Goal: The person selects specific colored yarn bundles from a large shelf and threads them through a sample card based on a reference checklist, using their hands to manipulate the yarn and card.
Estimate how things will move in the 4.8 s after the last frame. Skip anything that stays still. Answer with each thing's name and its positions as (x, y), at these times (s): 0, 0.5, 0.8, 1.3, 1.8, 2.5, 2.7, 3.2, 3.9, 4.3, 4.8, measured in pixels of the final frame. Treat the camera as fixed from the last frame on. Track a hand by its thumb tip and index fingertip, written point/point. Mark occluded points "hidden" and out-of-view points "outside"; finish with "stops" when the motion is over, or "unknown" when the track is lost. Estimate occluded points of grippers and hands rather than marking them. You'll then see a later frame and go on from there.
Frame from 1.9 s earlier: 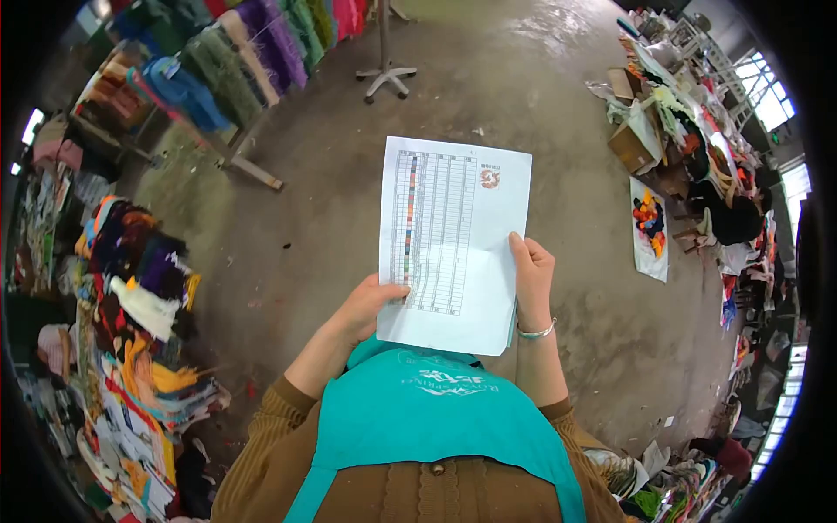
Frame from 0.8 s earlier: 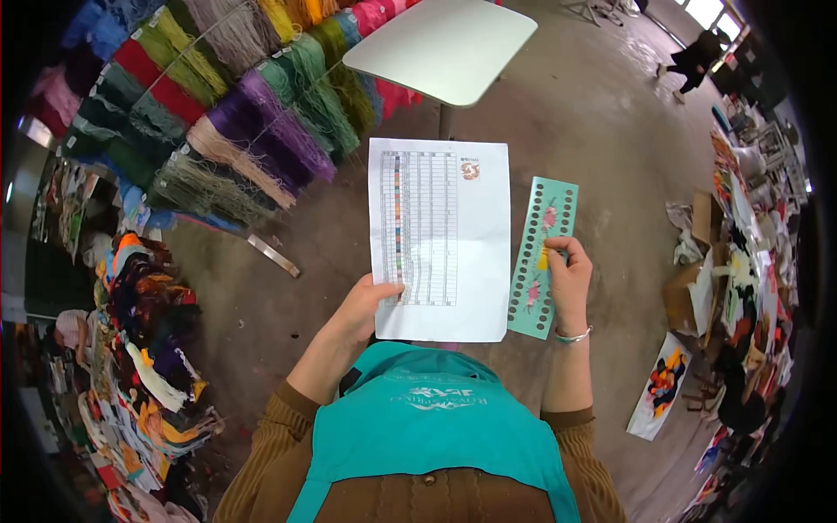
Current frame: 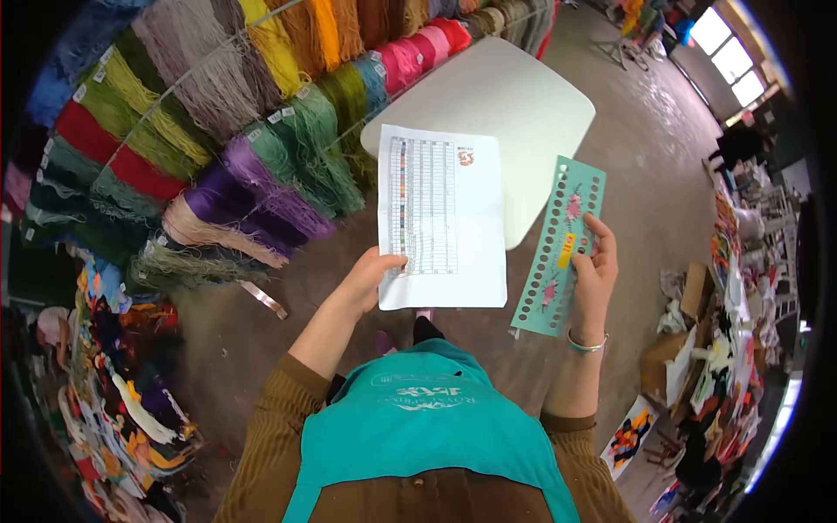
white printed checklist sheet: (442, 218) (443, 165) (443, 158) (433, 153) (423, 143) stops
teal sample card with holes: (560, 247) (485, 168) (469, 150) stops
dark purple yarn strand: hidden hidden hidden hidden hidden hidden hidden hidden hidden (390, 157) (506, 118)
left hand: (406, 261)/(418, 251) (423, 184)/(429, 186) (413, 162)/(424, 167) (394, 149)/(401, 154) (232, 105)/(236, 105) unknown
right hand: (578, 256)/(585, 218) (501, 156)/(493, 133) (530, 152)/(538, 135) (543, 164)/(542, 161) (539, 168)/(534, 162) (521, 177)/(532, 177) (526, 174)/(529, 175) (572, 167)/(569, 170) (498, 126)/(492, 121) (408, 166)/(407, 174) (588, 98)/(577, 105)

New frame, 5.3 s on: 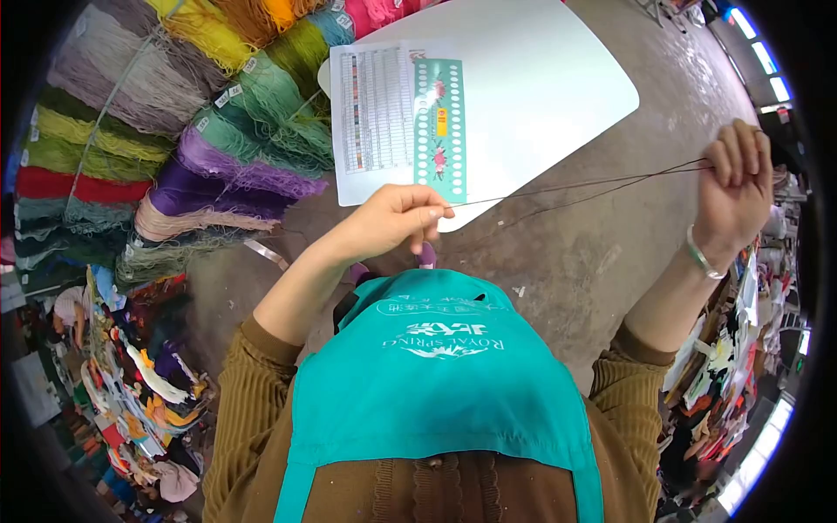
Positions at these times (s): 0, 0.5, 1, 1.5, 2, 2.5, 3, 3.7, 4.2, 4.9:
dark purple yarn strand: (582, 186) (429, 132) (418, 79) (416, 71) (432, 69) (432, 63) (421, 67) (417, 65) (384, 86) (384, 86)
left hand: (440, 213)/(450, 220) (399, 119)/(412, 122) (401, 57)/(410, 63) (405, 60)/(410, 67) (406, 52)/(414, 55) (422, 57)/(427, 59) (408, 56)/(411, 63) (391, 46)/(392, 52) (272, 263)/(267, 268) (365, 78)/(383, 59)
right hand: (765, 144)/(761, 158) (479, 76)/(469, 60) (420, 65)/(415, 51) (418, 63)/(417, 61) (436, 59)/(437, 61) (435, 60)/(435, 62) (419, 63)/(429, 61) (430, 56)/(431, 60) stops

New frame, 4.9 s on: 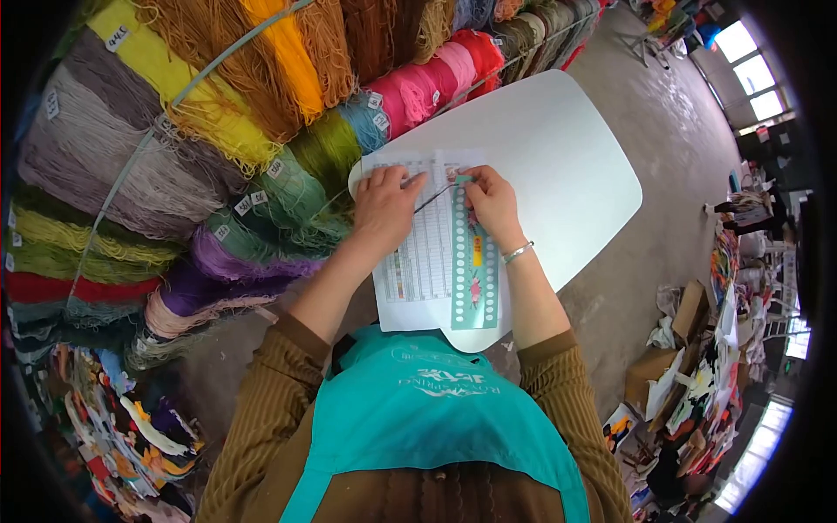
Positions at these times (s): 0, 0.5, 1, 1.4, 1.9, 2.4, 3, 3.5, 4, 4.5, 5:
white printed checklist sheet: (429, 243) (446, 236) (438, 235) stops
teal sample card with holes: (475, 252) (492, 242) (498, 248) (499, 260) (498, 258) (496, 262) (494, 264) (493, 260) (494, 262) (495, 264) (503, 250)
blue yarn strand: hidden hidden hidden hidden hidden hidden hidden hidden hidden (151, 285) (414, 342)
left hand: (406, 200)/(424, 178) (419, 192)/(436, 170) (398, 207)/(404, 197) (46, 125)/(55, 123) unknown
right hand: (469, 186)/(464, 177) (486, 172)/(486, 168) (479, 189)/(480, 168) (485, 193)/(487, 166) (486, 195)/(487, 171) (488, 193)/(485, 176) (488, 191)/(486, 176) (487, 189)/(486, 176) (487, 190)/(485, 176) (486, 188)/(484, 175) (420, 285)/(405, 250)

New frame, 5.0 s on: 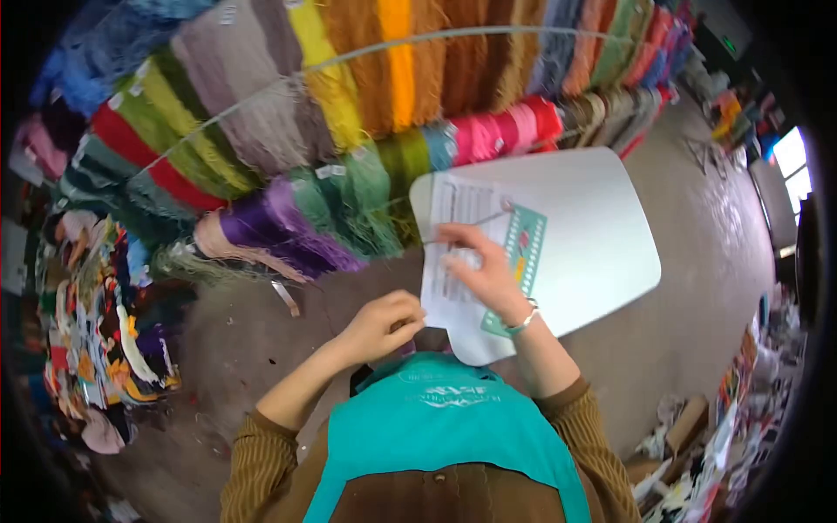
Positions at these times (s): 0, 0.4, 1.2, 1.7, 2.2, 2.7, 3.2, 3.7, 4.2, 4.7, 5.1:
white printed checklist sheet: (471, 254) (471, 254) (471, 254) (471, 254) (471, 254) (471, 254) (471, 254) (471, 254) (471, 254) (476, 259) (494, 258)
teal sample card with holes: (518, 267) (518, 267) (514, 271) (515, 272) (519, 272) (518, 272) (516, 274) (518, 276) (520, 275) (521, 275) (551, 267)
blue yarn strand: (424, 318) (454, 313) (447, 309) (445, 308) (449, 307) (449, 310) (452, 311) (411, 249) (466, 240) stops
left hand: (419, 329)/(419, 320) (476, 250)/(474, 254) (516, 219)/(519, 221) (516, 213)/(516, 217) (522, 211)/(521, 218) (513, 207)/(516, 222) (519, 214)/(519, 219) (297, 271)/(296, 283) (449, 224)/(458, 209) (454, 223)/(460, 206) (474, 228)/(474, 209)
right hand: (446, 262)/(443, 232) (476, 269)/(478, 243) (530, 219)/(531, 219) (526, 219)/(528, 218) (520, 221)/(524, 216) (523, 210)/(523, 213) (524, 212)/(523, 205) (525, 219)/(524, 214) (524, 218)/(523, 213) (523, 218)/(522, 211) (545, 209)/(543, 205)

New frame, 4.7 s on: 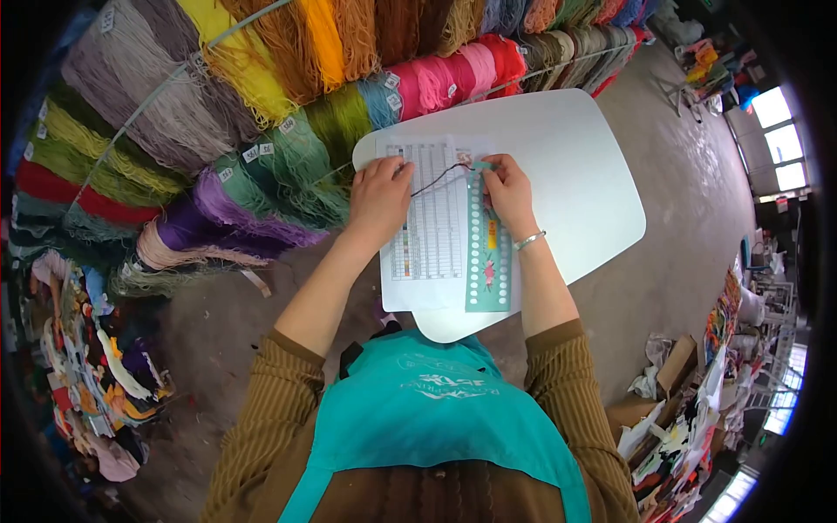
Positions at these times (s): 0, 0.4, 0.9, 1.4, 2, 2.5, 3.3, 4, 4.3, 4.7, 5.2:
white printed checklist sheet: (437, 225) (456, 221) (519, 205) (520, 207) (517, 209) (508, 191) stops
teal sample card with holes: (490, 237) (524, 225) (570, 191) (569, 189) (566, 182) (559, 164) stops
left hand: (406, 188)/(411, 167) (430, 191)/(428, 169) (495, 190)/(489, 164) (497, 192)/(489, 168) (495, 191)/(489, 170) (498, 194)/(490, 174) (496, 185)/(488, 164) (486, 183)/(476, 165) (481, 183)/(465, 164) (481, 177)/(468, 156) (488, 170)/(474, 153)
right hand: (488, 173)/(485, 166) (513, 161)/(510, 156) (549, 145)/(544, 132) (545, 145)/(540, 132) (579, 152)/(573, 133) (606, 152)/(610, 128) (609, 147)/(608, 126) (598, 143)/(599, 124) (596, 142)/(597, 124) (597, 142)/(597, 124) (601, 120)/(600, 105)

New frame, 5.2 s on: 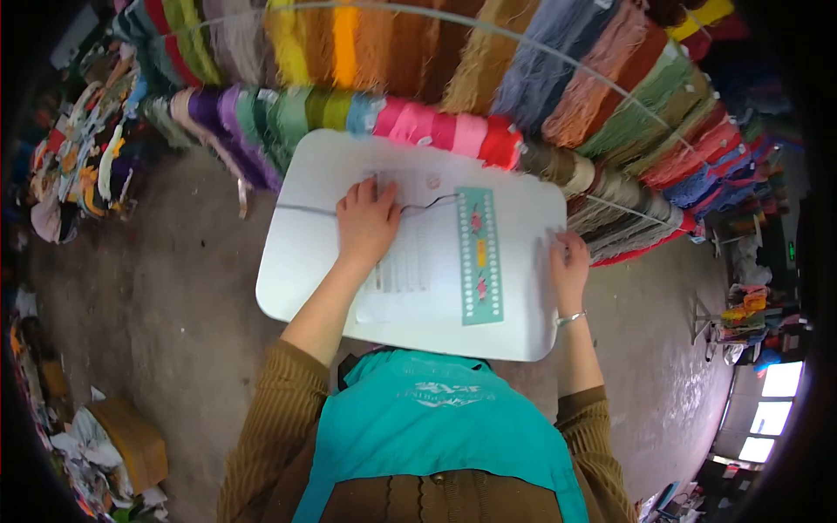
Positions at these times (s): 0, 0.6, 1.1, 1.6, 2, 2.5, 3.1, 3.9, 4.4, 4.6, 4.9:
rust brown yarn strand: hidden hidden hidden hidden hidden (664, 97) (607, 285) (576, 263) (549, 262) (539, 255) (538, 256)
right hand: (557, 248)/(566, 235) (709, 20)/(704, 20) unknown

